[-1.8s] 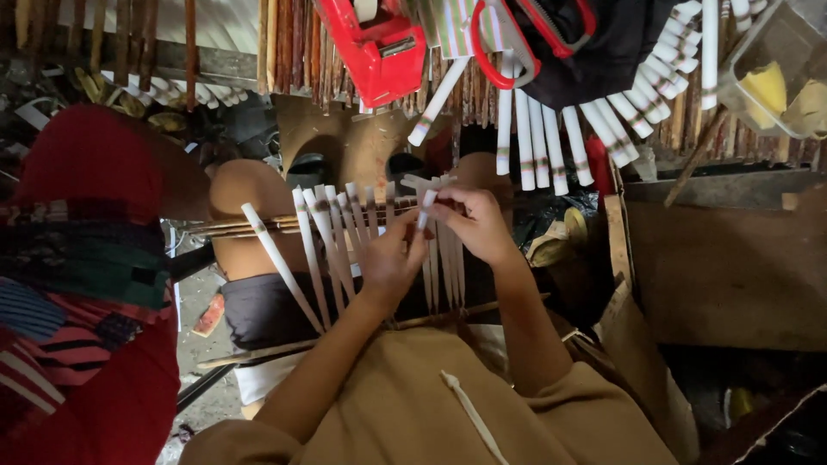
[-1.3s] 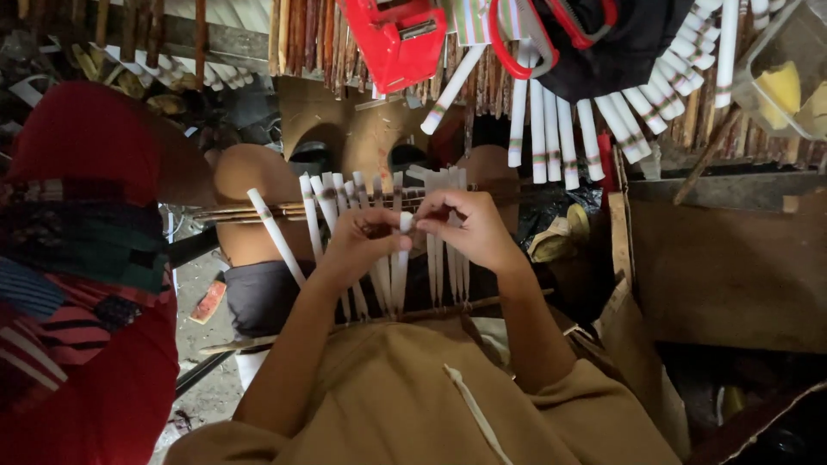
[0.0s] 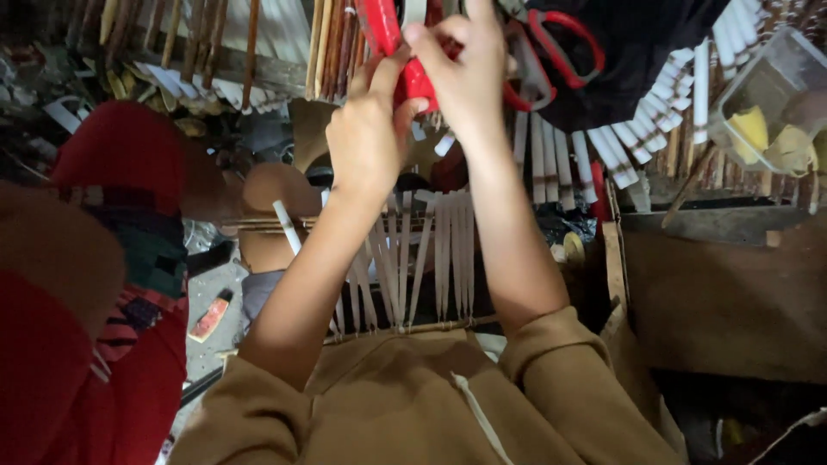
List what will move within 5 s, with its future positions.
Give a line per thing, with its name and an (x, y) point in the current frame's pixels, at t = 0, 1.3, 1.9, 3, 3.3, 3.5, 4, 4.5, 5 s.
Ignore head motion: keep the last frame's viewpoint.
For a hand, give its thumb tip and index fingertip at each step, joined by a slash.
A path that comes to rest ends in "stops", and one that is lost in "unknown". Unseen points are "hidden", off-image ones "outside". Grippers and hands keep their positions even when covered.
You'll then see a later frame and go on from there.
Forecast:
left hand: (427, 97)/(401, 50) (347, 205)/(371, 199) (434, 247)/(457, 209) (415, 237)/(430, 227) (345, 210)/(348, 190) (332, 212)/(337, 170) (384, 215)/(398, 201) (442, 240)/(459, 201) (461, 242)/(448, 219)
right hand: (418, 25)/outside (393, 213)/(396, 210) (478, 222)/(488, 222) (412, 248)/(423, 211) (375, 251)/(394, 170) (357, 253)/(365, 180) (431, 224)/(428, 213) (480, 217)/(485, 207) (449, 227)/(453, 220)

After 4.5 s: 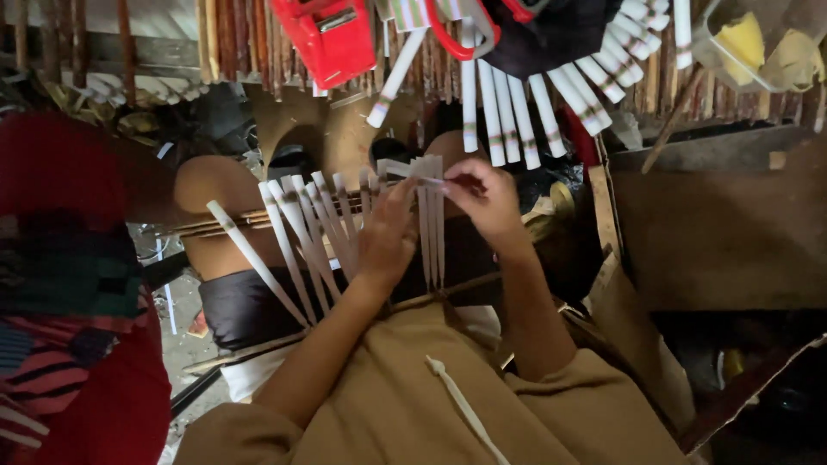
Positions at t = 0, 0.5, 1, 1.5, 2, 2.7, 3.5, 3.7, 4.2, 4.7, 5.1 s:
left hand: (402, 219)/(411, 176) (420, 220)/(404, 196) (382, 227)/(393, 212) (336, 106)/(290, 49) (323, 68)/(295, 15) (279, 103)/(256, 65) (349, 209)/(373, 196) (428, 221)/(417, 186) (439, 210)/(430, 190) (427, 227)/(407, 205) (416, 224)/(426, 214)
right hand: (439, 189)/(443, 177) (405, 205)/(410, 197) (383, 223)/(385, 195) outside/(321, 12) (342, 21)/(369, 45) (345, 106)/(372, 54) (398, 227)/(398, 226) (474, 206)/(472, 208) (445, 185)/(452, 185) (417, 204)/(430, 200) (394, 234)/(410, 171)

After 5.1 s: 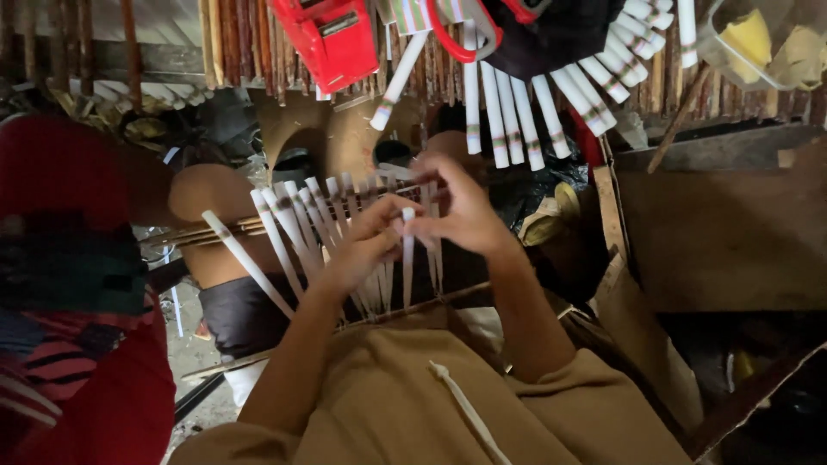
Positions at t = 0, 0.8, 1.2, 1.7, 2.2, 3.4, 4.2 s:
wooden stick strung with white tubes: (346, 256) (350, 255) (350, 255) (350, 255) (350, 245) (331, 282) (331, 282)
left hand: (419, 221)/(429, 212) (299, 216)/(340, 191) (423, 211)/(417, 179) (453, 202)/(450, 171) (455, 208)/(436, 192) (345, 109)/(353, 77) (278, 173)/(307, 120)
right hand: (397, 232)/(413, 168) (346, 239)/(350, 174) (478, 192)/(470, 192) (476, 176)/(478, 168) (442, 193)/(446, 185) outside/(330, 20) (301, 209)/(326, 227)

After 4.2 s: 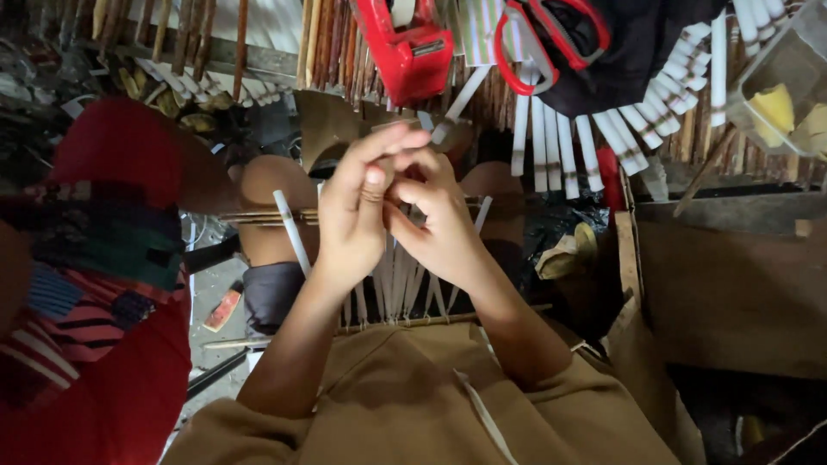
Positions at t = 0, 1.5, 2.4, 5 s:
wooden stick strung with white tubes: (388, 274) (386, 251) (382, 260) outside
left hand: (369, 161)/(399, 121) (485, 246)/(476, 222) (400, 249)/(394, 237) outside
right hand: (374, 198)/(392, 217) (479, 227)/(487, 221) (470, 306)/(500, 297) outside

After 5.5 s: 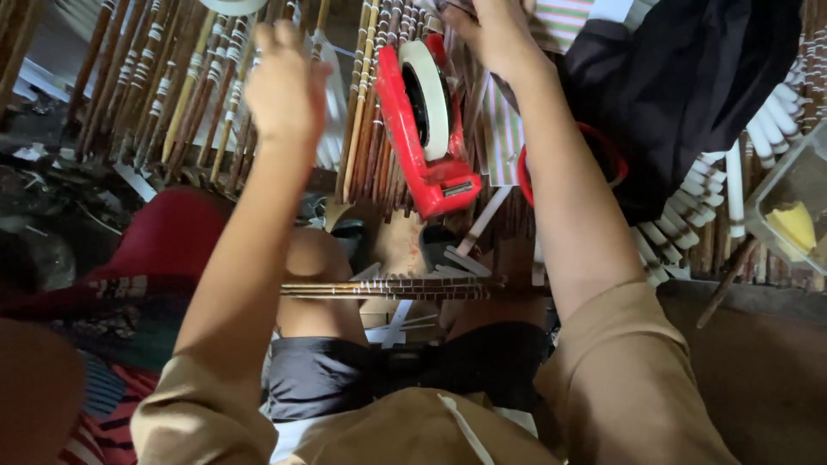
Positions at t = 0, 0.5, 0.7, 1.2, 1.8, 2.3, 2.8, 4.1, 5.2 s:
bundle of thin brown sticks: (394, 288) (394, 288) (394, 288) (392, 297) (376, 297) stops
left hand: (330, 64)/(281, 34) (273, 204)/(269, 215) (269, 190)/(271, 203) (336, 307)/(335, 315) (346, 403)/(328, 417) (441, 208)/(426, 179) (447, 219)/(426, 179) (291, 336)/(337, 308) (349, 329)/(336, 315)

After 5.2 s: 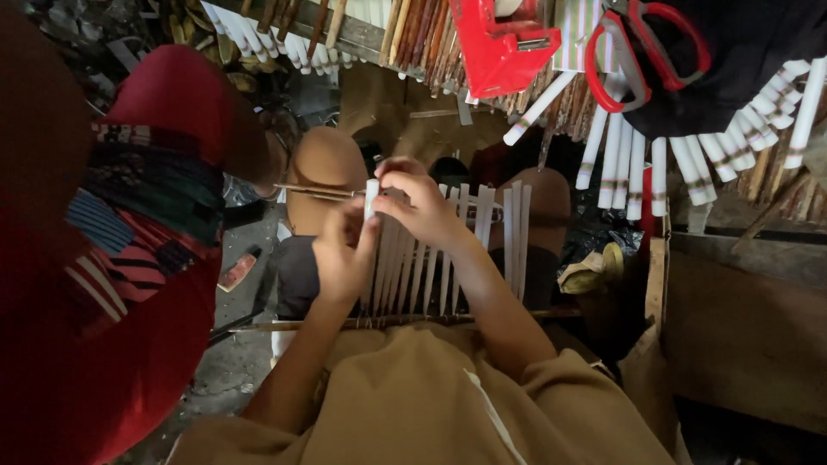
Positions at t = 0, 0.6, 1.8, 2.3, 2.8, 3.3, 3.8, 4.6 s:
left hand: (373, 217)/(360, 203) (365, 235)/(369, 217) (377, 235)/(371, 214) (380, 215)/(371, 193) (385, 224)/(383, 202) (388, 228)/(376, 204) (378, 237)/(397, 215) (353, 221)/(354, 209)
right hand: (367, 205)/(382, 195) (358, 233)/(371, 238) (402, 179)/(408, 192) (397, 189)/(397, 183) (383, 196)/(387, 183) (372, 210)/(372, 205) (345, 245)/(342, 174) (523, 64)/(541, 97)

